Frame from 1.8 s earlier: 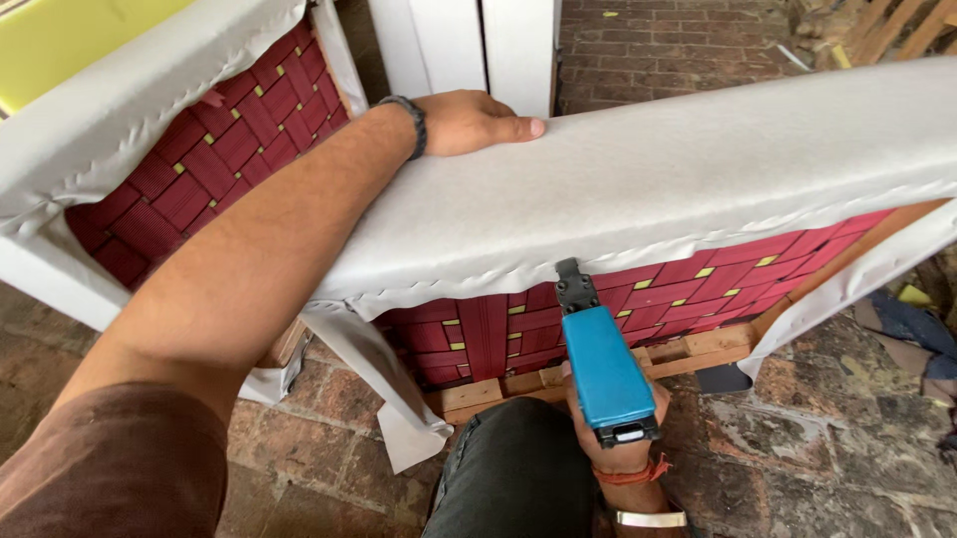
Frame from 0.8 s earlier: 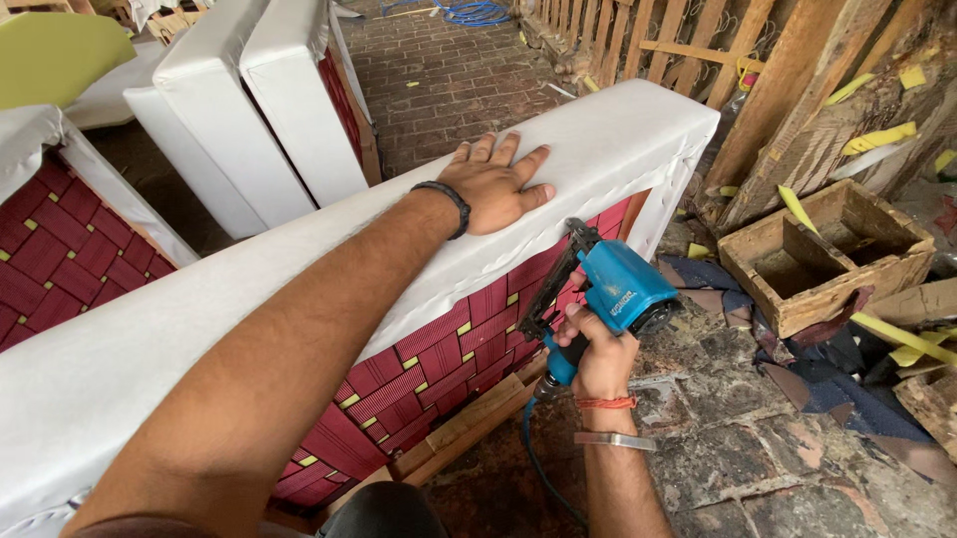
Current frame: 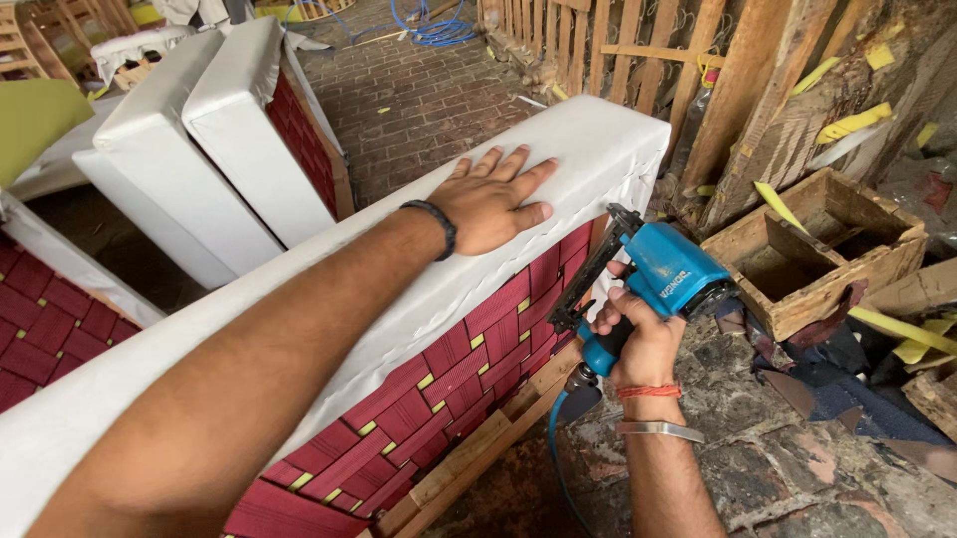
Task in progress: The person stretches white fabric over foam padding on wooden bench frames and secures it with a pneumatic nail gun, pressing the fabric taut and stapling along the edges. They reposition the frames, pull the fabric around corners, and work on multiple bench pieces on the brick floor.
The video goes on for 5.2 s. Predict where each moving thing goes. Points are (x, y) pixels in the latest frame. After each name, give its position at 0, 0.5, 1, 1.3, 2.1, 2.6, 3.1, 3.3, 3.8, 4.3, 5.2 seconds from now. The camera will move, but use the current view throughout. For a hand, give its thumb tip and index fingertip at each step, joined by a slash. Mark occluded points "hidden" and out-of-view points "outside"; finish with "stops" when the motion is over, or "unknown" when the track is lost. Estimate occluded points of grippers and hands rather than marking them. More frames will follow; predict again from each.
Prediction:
blue pneumatic nail gun: (650, 276) (695, 230) (715, 252) (667, 228) outside outside hidden hidden hidden hidden hidden
wooden bench frame with white fabric and red webbing: (426, 321) (452, 308) (447, 314) (430, 333) (459, 340) (480, 340) (432, 353) (361, 373) (385, 343) (370, 355) (407, 291)
left hand: (549, 208)/(552, 161) (586, 194)/(594, 144) (584, 196)/(590, 146) (597, 214)/(605, 145) (618, 239)/(635, 157) (611, 242)/(628, 164) (604, 256)/(605, 183) (520, 302)/(477, 217) (324, 285)/(288, 246) (310, 260)/(274, 281) (305, 324)/(282, 305)
right hand: (614, 291)/(611, 268) (656, 247)/(651, 226) (666, 271)/(671, 244) (691, 257)/(697, 214) outside outside (675, 191)/(673, 156) (432, 225)/(425, 199) (404, 230)/(407, 184) (382, 223)/(395, 189) (403, 219)/(408, 207)

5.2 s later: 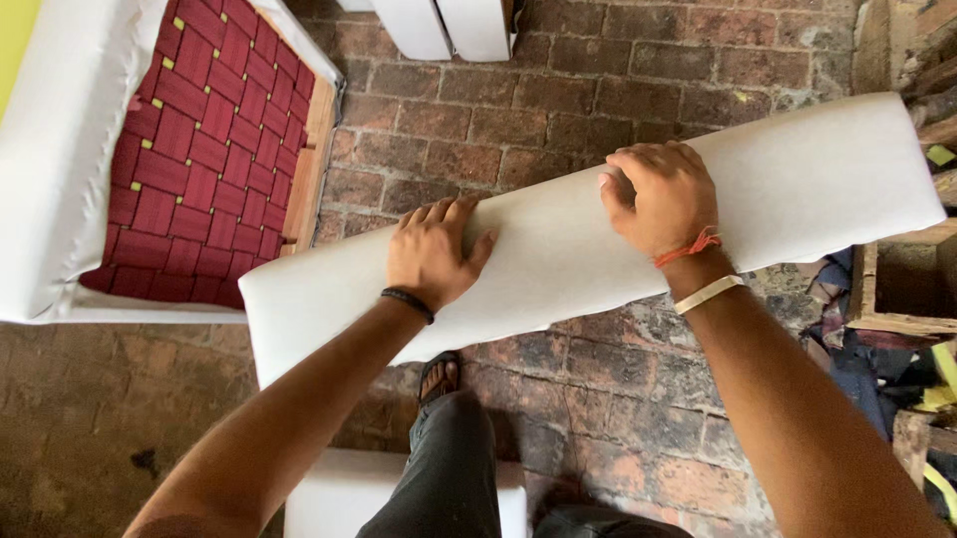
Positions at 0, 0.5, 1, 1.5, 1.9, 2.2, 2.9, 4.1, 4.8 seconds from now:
wooden bench frame with white fabric and red webbing: (576, 247) (588, 268) (570, 227) (557, 187) (549, 182) (549, 210) (561, 233) (556, 244) (472, 248)
left hand: (487, 236)/(467, 197) (564, 251)/(527, 213) (553, 213)/(519, 178) (537, 162)/(508, 134) (526, 150)/(504, 125) (529, 184)/(505, 157) (541, 226)/(509, 192) (530, 293)/(545, 301) (390, 356)/(437, 337)
right hand: (603, 176)/(612, 162) (616, 213)/(611, 191) (599, 170)/(595, 146) (582, 119)/(580, 104) (574, 117)/(575, 101) (583, 150)/(582, 126) (593, 179)/(591, 151) (821, 162)/(846, 155) (824, 15)/(723, 4)

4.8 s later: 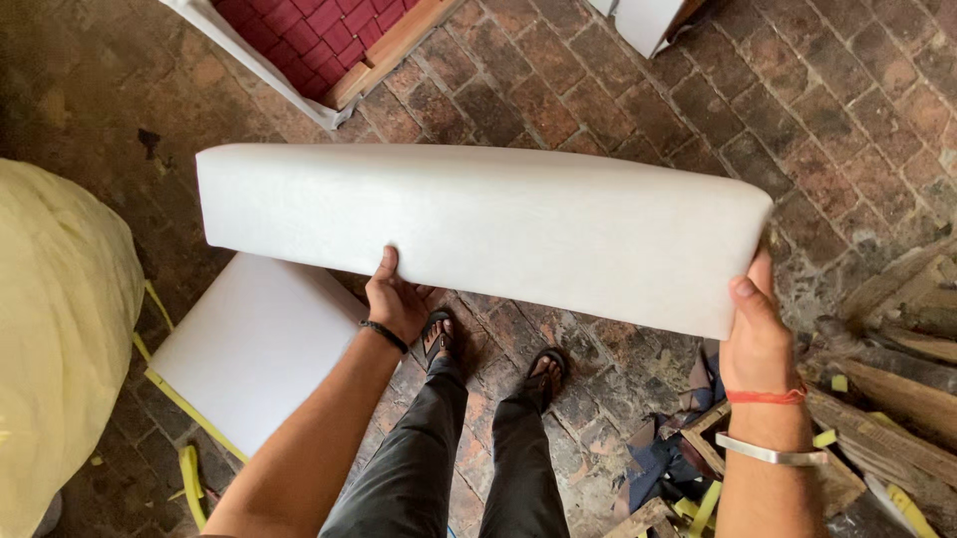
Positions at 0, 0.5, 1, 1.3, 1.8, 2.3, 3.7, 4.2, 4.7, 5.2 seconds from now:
wooden bench frame with white fabric and red webbing: (486, 227) (391, 183) (44, 151) (57, 120) (108, 95) (19, 202) outside outside outside outside
left hand: (387, 243)/(424, 251) (297, 314)/(332, 327) (22, 308)/outside (57, 185)/(1, 173) (19, 187)/outside outside outside outside outside outside
right hand: (738, 287)/(737, 221) (369, 280)/(440, 115) (31, 418)/(26, 259) (3, 277)/(45, 152) (138, 116)/(146, 34) outside outside (113, 343)/(127, 320) outside (108, 322)/(180, 323)

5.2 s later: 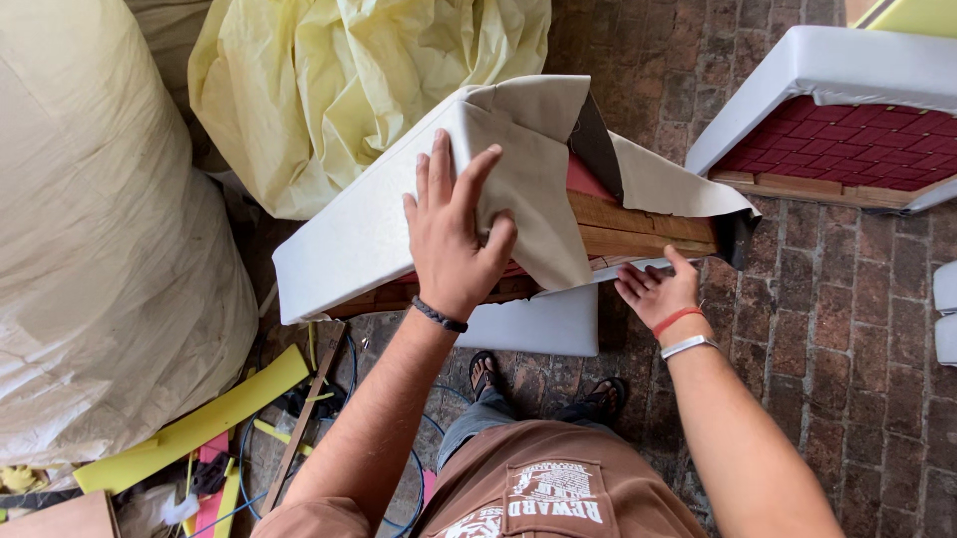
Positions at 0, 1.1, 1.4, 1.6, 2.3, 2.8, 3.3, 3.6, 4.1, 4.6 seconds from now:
blue pneumatic nail gun: hidden hidden hidden hidden hidden hidden outside outside outside (661, 507)
wooden bench frame with white fabric and red webbing: (516, 209) (575, 256) (590, 292) (584, 294) (565, 331) (571, 324) (572, 339) (572, 343) (559, 338) (568, 358)
left hand: (505, 219)/(490, 145) (329, 264)/(324, 236) (370, 284)/(353, 264) (436, 285)/(429, 243) (612, 360)/(614, 326) (576, 373)/(601, 341) (594, 416)/(630, 402) (599, 432)/(622, 421) (600, 398)/(614, 396) (705, 320)/(737, 316)
right hand: (666, 244)/(643, 262) (553, 273)/(547, 271) (567, 298)/(567, 297) (543, 307)/(542, 310) (624, 345)/(597, 358) (694, 423)/(674, 411) outside outside outside (620, 493)/(628, 497)

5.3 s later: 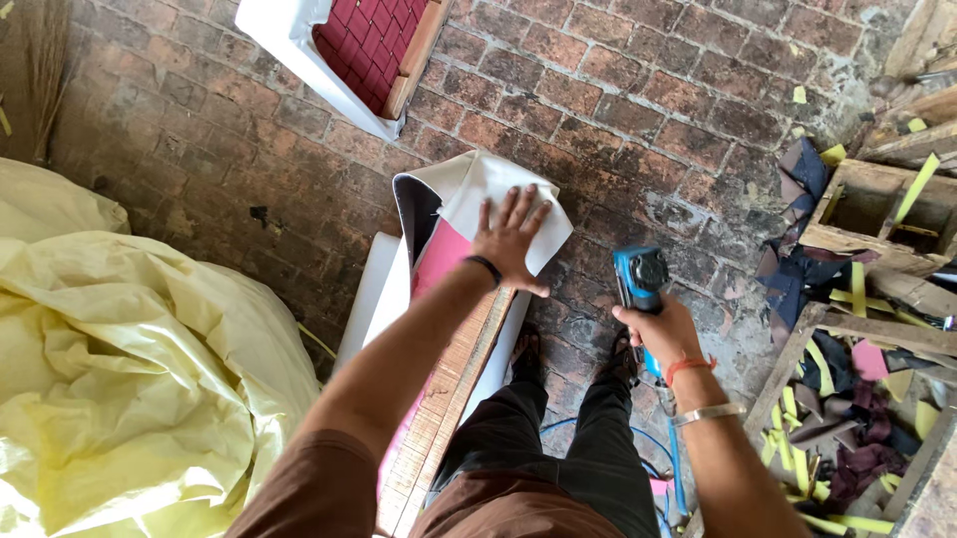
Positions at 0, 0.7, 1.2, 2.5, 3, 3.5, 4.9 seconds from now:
blue pneumatic nail gun: (641, 291) (613, 265) (577, 221) (569, 217) (579, 241) (557, 255) (380, 409)
wooden bench frame with white fabric and red webbing: (446, 329) (428, 322) (434, 318) (430, 295) (434, 304) (431, 315) (391, 322)
left hand: (532, 295)/(541, 208) (513, 282)/(535, 271) (529, 300)/(554, 274) (525, 237)/(522, 171) (511, 238)/(513, 169) (491, 272)/(484, 189) (361, 520)/(292, 531)
right hand: (615, 311)/(626, 312) (594, 288)/(605, 277) (579, 252)/(589, 247) (550, 244)/(567, 234) (562, 270)/(563, 249) (539, 282)/(534, 258) (423, 408)/(417, 386)

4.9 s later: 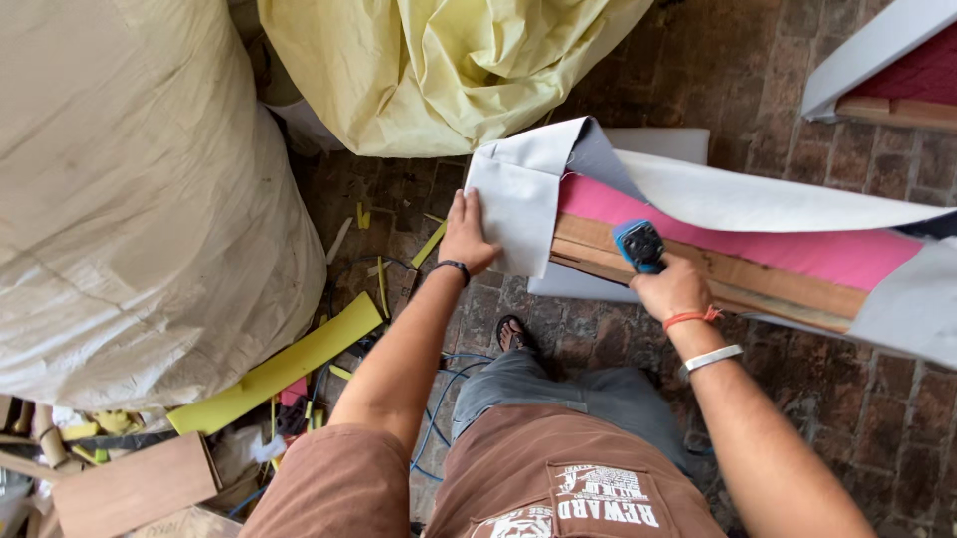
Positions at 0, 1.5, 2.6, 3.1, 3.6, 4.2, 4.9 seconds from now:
blue pneumatic nail gun: (640, 247) (550, 169) (531, 257) (533, 240) (521, 238) (526, 242) (566, 246)
wooden bench frame with white fabric and red webbing: (725, 232) (717, 173) (691, 182) (684, 179) (685, 184) (684, 193) (703, 199)
left hand: (497, 249)/(468, 187) (529, 233)/(547, 220) (517, 190)/(492, 183) (494, 189)/(524, 155) (495, 186)/(522, 159) (492, 189)/(520, 161) (485, 197)/(512, 173)
right hand: (636, 285)/(648, 270) (552, 203)/(560, 201) (563, 280)/(539, 231) (555, 263)/(548, 227) (545, 258)/(525, 215) (550, 264)/(536, 223) (584, 278)/(577, 229)

